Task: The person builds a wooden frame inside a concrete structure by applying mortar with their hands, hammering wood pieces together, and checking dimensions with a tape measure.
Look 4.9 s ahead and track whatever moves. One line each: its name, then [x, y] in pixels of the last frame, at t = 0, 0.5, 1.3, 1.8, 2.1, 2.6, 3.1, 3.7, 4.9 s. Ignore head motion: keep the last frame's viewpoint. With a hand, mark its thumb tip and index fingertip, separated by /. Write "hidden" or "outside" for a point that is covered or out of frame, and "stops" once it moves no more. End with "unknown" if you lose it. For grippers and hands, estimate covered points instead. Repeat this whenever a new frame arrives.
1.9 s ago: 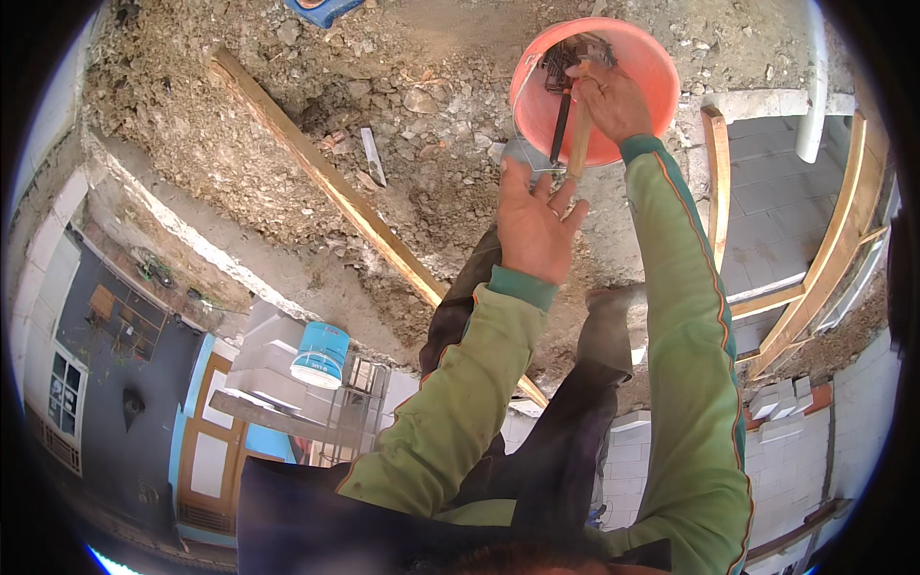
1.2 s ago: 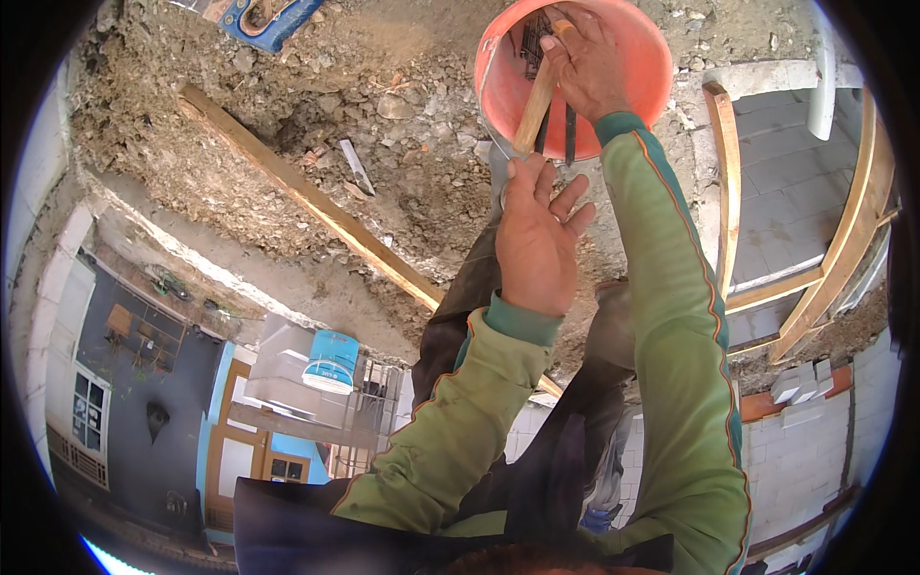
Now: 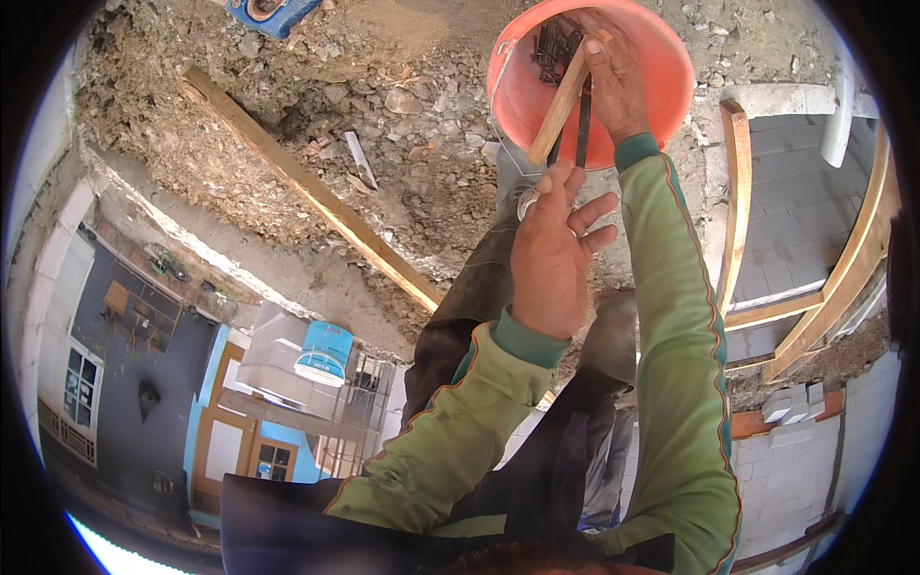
hatchet with wooden handle: [569, 89] [571, 61] [624, 193] [661, 387] [622, 364] [616, 344] [626, 349] [632, 375] [619, 348]
long metal nail: hidden [574, 156] [599, 272] [604, 307] [628, 321] [645, 332] [646, 329] [644, 329] [634, 341]
left hand: [542, 182]/[572, 167] [568, 187]/[560, 163] [590, 175]/[594, 164] [595, 322]/[595, 308] [649, 356]/[646, 352] [648, 329]/[648, 326] [646, 325]/[647, 321] [645, 325]/[645, 320] [642, 337]/[644, 334]
right hand: [574, 42]/[571, 18] [663, 181]/[599, 147] [620, 251]/[597, 201] [646, 395]/[650, 381] [614, 368]/[612, 360] [609, 344]/[608, 347] [617, 347]/[618, 352] [627, 369]/[625, 376] [613, 346]/[608, 344]

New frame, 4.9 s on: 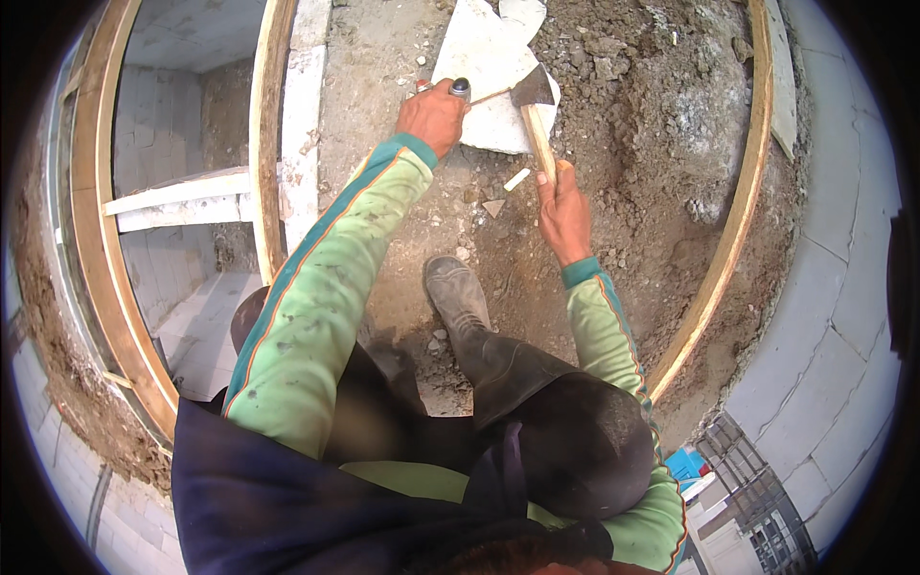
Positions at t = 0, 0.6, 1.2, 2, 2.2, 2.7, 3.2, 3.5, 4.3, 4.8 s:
hatchet with wooden handle: [536, 126] [546, 119] [562, 148] [448, 113] [323, 183] [213, 224] [184, 227] [223, 225] [200, 213] [222, 218]
long metal nail: [490, 96] [497, 98] [442, 101] [269, 215] [269, 210] [269, 207] [270, 204] hidden hidden hidden
left hand: [465, 110]/[458, 110] [469, 111]/[465, 103] [413, 122]/[414, 116] [269, 206]/[269, 206] [271, 204]/[271, 203] [276, 197]/[278, 200] [271, 201]/[279, 210] [273, 197]/[279, 205] [305, 252]/[302, 247] [307, 250]/[305, 245]
right hand: [542, 177]/[553, 164] [551, 173]/[566, 137] [567, 191]/[575, 171] [486, 150]/[490, 125] [360, 196]/[334, 168] [251, 223]/[219, 208] [222, 241]/[186, 223] [256, 228]/[228, 207] [231, 228]/[209, 202] [237, 212]/[219, 192]

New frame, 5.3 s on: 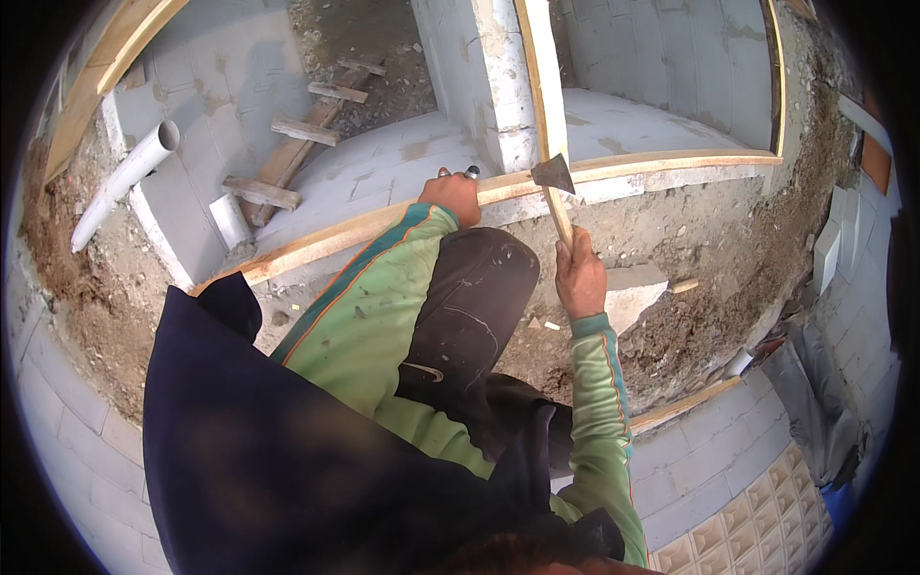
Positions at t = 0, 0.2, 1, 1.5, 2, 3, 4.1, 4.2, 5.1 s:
hatchet with wooden handle: [556, 204] [712, 222] [572, 203] [566, 201] [566, 197] [570, 164] [755, 104] [715, 174] [680, 158]
right hand: [563, 247]/[575, 232] [653, 268]/[668, 247] [576, 246]/[591, 235] [570, 247]/[583, 234] [572, 243]/[583, 237] [592, 213]/[602, 199] [650, 160]/[670, 148] [626, 204]/[636, 187] [619, 206]/[637, 190]

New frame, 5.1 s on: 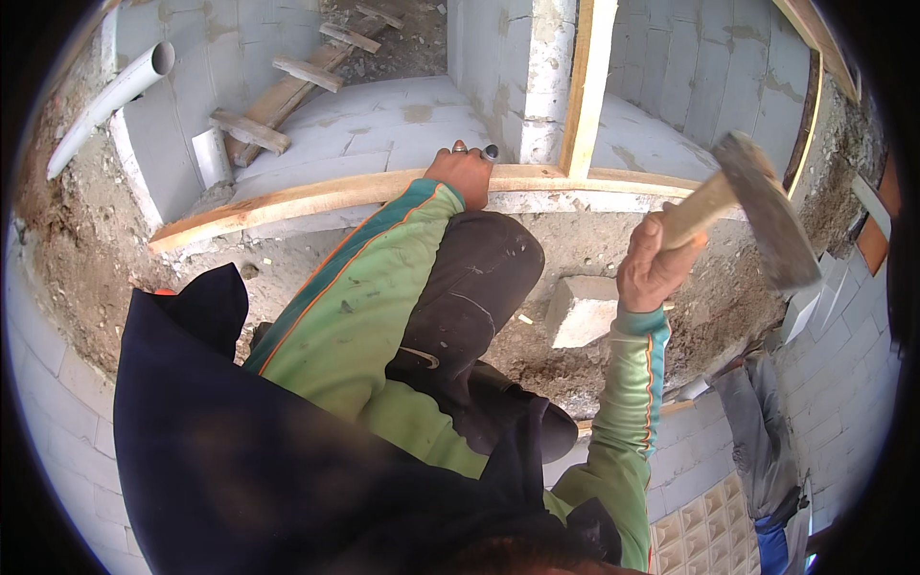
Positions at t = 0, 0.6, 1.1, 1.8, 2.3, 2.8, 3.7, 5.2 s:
hatchet with wooden handle: [714, 198] [683, 400] [649, 480] [615, 481] [612, 477] [631, 425] [653, 416] hidden
left hand: [472, 184]/[475, 172] [470, 176]/[470, 160] [461, 150]/[454, 115] [457, 149]/[442, 119] [459, 121]/[463, 86] [381, 150]/[359, 116] [378, 168]/[357, 125] [402, 171]/[383, 129]
right hand: [643, 226]/[663, 214] [628, 418]/[637, 398] [611, 493]/[618, 459] [573, 503]/[578, 477] [585, 485]/[595, 466] [622, 439]/[622, 421] [658, 424]/[660, 414] [598, 350]/[603, 347]

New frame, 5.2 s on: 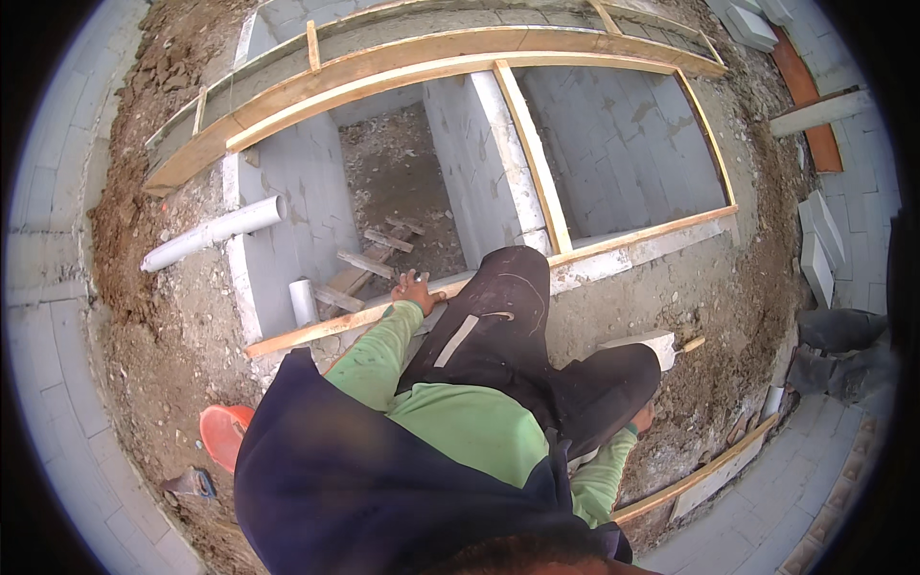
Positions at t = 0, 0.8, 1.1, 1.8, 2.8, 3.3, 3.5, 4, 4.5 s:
red tape measure: hidden hidden hidden hidden [239, 449] [245, 434] [248, 429] [243, 451] [251, 443]
left hand: [444, 299]/[425, 277] [420, 323]/[426, 292] [427, 309]/[429, 285] [413, 501]/[395, 501] [269, 456]/[262, 453] [249, 426]/[247, 420] [252, 428]/[241, 420] [249, 455]/[224, 431] [334, 392]/[294, 352]
right hand: [649, 398]/[653, 397] [627, 316]/[633, 311] [602, 312]/[605, 299] [482, 273]/[482, 263] [497, 259]/[502, 238] [469, 289]/[475, 260] [401, 308]/[394, 279] [269, 428]/[263, 402] [280, 365]/[280, 346]

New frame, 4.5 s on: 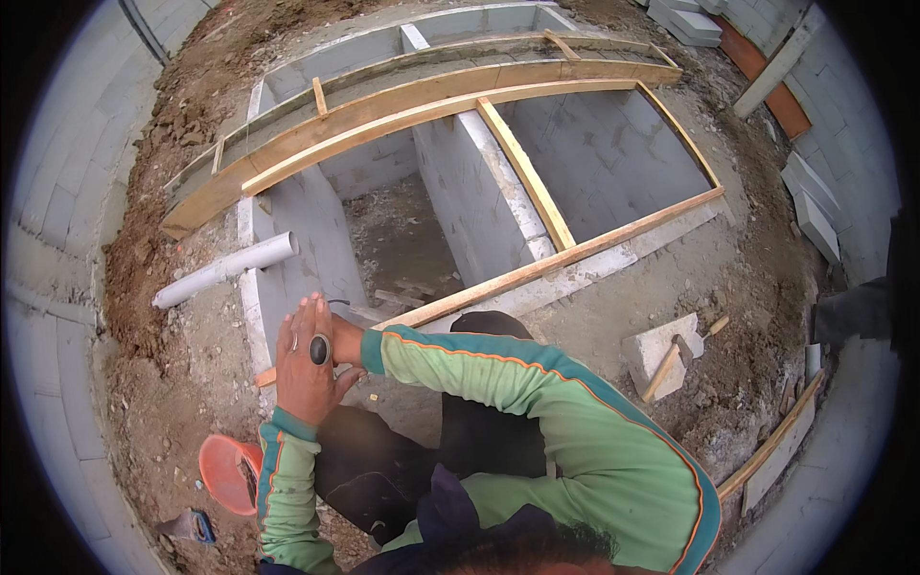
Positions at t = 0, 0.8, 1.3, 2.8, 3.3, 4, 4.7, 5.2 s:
red tape measure: [251, 435] [267, 427] hidden [308, 466] [305, 465] [297, 470] [298, 477] [302, 477]
left hand: [350, 371]/[308, 303] [285, 432]/[276, 417] [355, 494]/[356, 493] [312, 464]/[318, 464] [306, 466]/[313, 468] [299, 466]/[305, 466] stops
right hand: [293, 341]/[296, 327] [301, 270]/[310, 268] [319, 322]/[327, 324] [362, 347]/[359, 333] stops

